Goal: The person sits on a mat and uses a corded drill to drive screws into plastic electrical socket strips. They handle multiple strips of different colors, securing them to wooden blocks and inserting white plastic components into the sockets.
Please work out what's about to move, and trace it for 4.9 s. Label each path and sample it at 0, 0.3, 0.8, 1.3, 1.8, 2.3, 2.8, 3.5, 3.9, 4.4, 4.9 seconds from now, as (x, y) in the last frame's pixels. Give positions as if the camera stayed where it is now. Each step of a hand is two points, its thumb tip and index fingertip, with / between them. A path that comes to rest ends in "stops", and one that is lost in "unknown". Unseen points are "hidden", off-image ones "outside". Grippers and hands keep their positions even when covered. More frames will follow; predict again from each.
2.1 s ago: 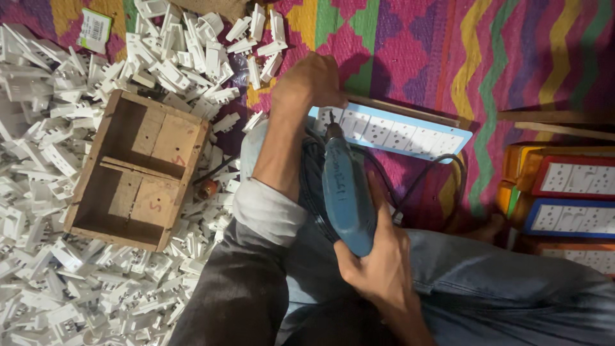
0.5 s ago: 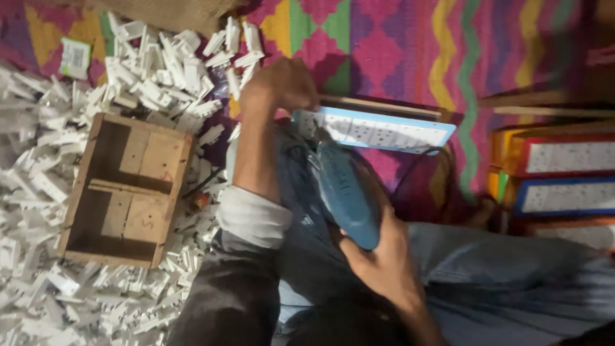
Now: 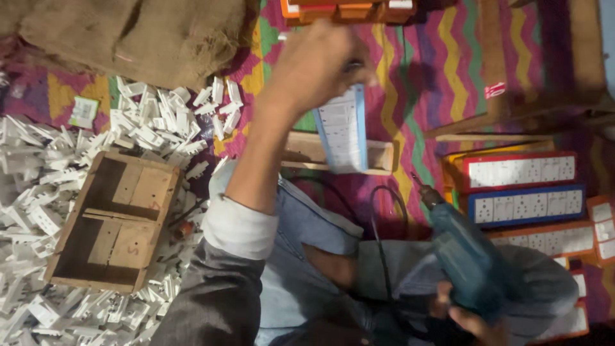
blue corded electric drill: (467, 258) (489, 265) (445, 256) (404, 241) (404, 240) (405, 239) (411, 239) (407, 233) (400, 237) (397, 231) (397, 227)
light blue and white socket panel: (342, 125) (355, 126) (386, 112) (390, 119) stops
left hand: (370, 79)/(363, 66) (417, 88)/(411, 71) (386, 88)/(411, 57) (385, 105)/(387, 96) (382, 106)/(384, 97) (378, 107)/(381, 99) (376, 112)/(377, 104) (371, 110)/(367, 113) (368, 116)/(367, 112) (362, 120)/(366, 115) (361, 120)/(367, 115)
right hand: (456, 316)/(448, 289) (461, 308)/(439, 283) (448, 273)/(414, 250) (440, 237)/(399, 226) (436, 228)/(390, 219) (431, 238)/(386, 213) (427, 248)/(386, 209) (410, 264)/(386, 206) (387, 268)/(406, 210) (374, 279)/(416, 220) (377, 275)/(383, 282)

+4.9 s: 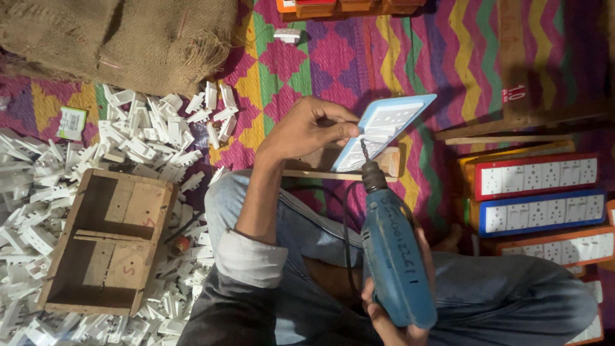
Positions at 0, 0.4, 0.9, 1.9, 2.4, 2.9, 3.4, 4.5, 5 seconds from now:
blue corded electric drill: (397, 252) (396, 255) (397, 253) (393, 254) (393, 253) (383, 250) stops
left hand: (356, 132)/(362, 125) (354, 133)/(360, 127) (353, 133)/(360, 127) (353, 136)/(353, 139) (354, 137)/(355, 131) (351, 142)/(353, 138) (349, 140)/(351, 136) (347, 146)/(349, 142) (347, 145)/(349, 142)
right hand: (376, 300)/(381, 321) (371, 290)/(423, 227) (375, 298)/(383, 318) (367, 305)/(421, 239) (371, 305)/(419, 240) (364, 307)/(408, 234) (357, 307)/(405, 238) (385, 280)/(404, 233) (362, 304)/(404, 236)

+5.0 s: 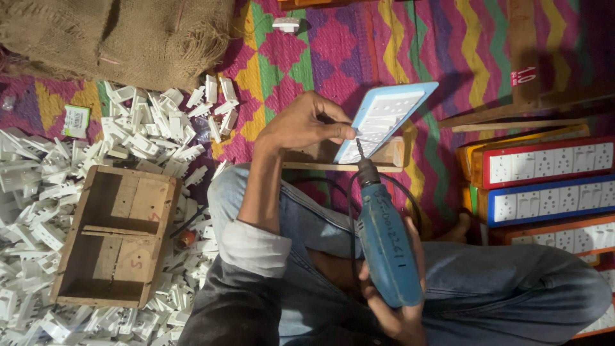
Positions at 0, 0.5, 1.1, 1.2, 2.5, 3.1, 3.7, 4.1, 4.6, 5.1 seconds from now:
blue corded electric drill: (388, 240) (388, 230) (380, 229) (381, 229) (377, 225) (373, 225) (377, 220) (375, 217) stops
light blue and white socket panel: (385, 119) (380, 100) (381, 107) (382, 107) (375, 92) (370, 85) (373, 87) (372, 88) stops
left hand: (352, 133)/(353, 130) (349, 139)/(346, 128) (346, 143)/(346, 133) (346, 143)/(345, 134) (340, 138)/(351, 105) (341, 133)/(345, 106) (341, 134)/(342, 114) stops
right hand: (369, 294)/(412, 225) (372, 279)/(409, 219) (367, 283)/(401, 216) (368, 284)/(402, 217) (369, 274)/(401, 212) (366, 274)/(394, 209) (368, 270)/(398, 208) (370, 267)/(395, 202) stops

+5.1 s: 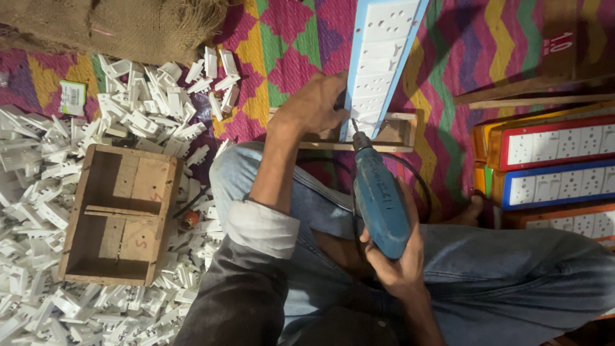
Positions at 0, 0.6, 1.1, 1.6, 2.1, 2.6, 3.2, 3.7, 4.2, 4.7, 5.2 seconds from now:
blue corded electric drill: (381, 199) (378, 199) (384, 200) (385, 199) (382, 198) (383, 202) (382, 200) (382, 200) (377, 199) (412, 197) (433, 171)
light blue and white socket panel: (381, 61) (381, 61) (378, 59) (377, 61) (375, 64) (375, 64) (372, 68) (371, 69) (372, 69) (366, 66) (302, 36)
left hand: (350, 112)/(351, 91) (347, 112)/(351, 90) (351, 115)/(355, 66) (348, 115)/(352, 66) (348, 118)/(350, 65) (348, 115)/(351, 65) (344, 117)/(340, 76) (345, 120)/(341, 71) (343, 121)/(341, 76) (346, 120)/(333, 70) (301, 65)/(264, 15)
right hand: (373, 249)/(403, 183) (372, 247)/(401, 182) (377, 249)/(404, 184) (380, 248)/(405, 183) (378, 247)/(402, 182) (377, 251)/(403, 185) (378, 247)/(401, 186) (379, 246)/(403, 185) (374, 244)/(396, 184) (401, 232)/(426, 178) (460, 214)/(427, 162)

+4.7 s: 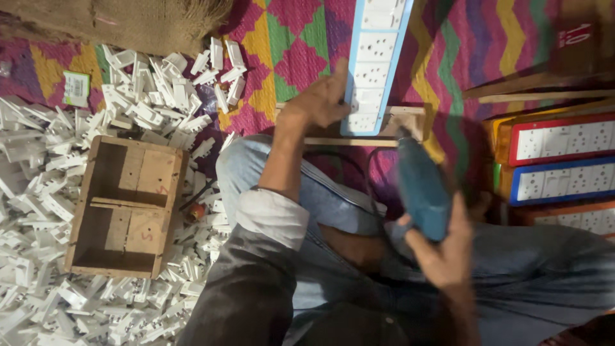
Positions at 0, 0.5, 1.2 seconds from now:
blue corded electric drill: (422, 187) (442, 161) hidden
light blue and white socket panel: (376, 50) (311, 16) outside
left hand: (352, 106)/(340, 54) (308, 48)/outside (293, 22)/outside
right hand: (409, 223)/(437, 168) (467, 205)/(436, 152) (391, 131)/(399, 121)

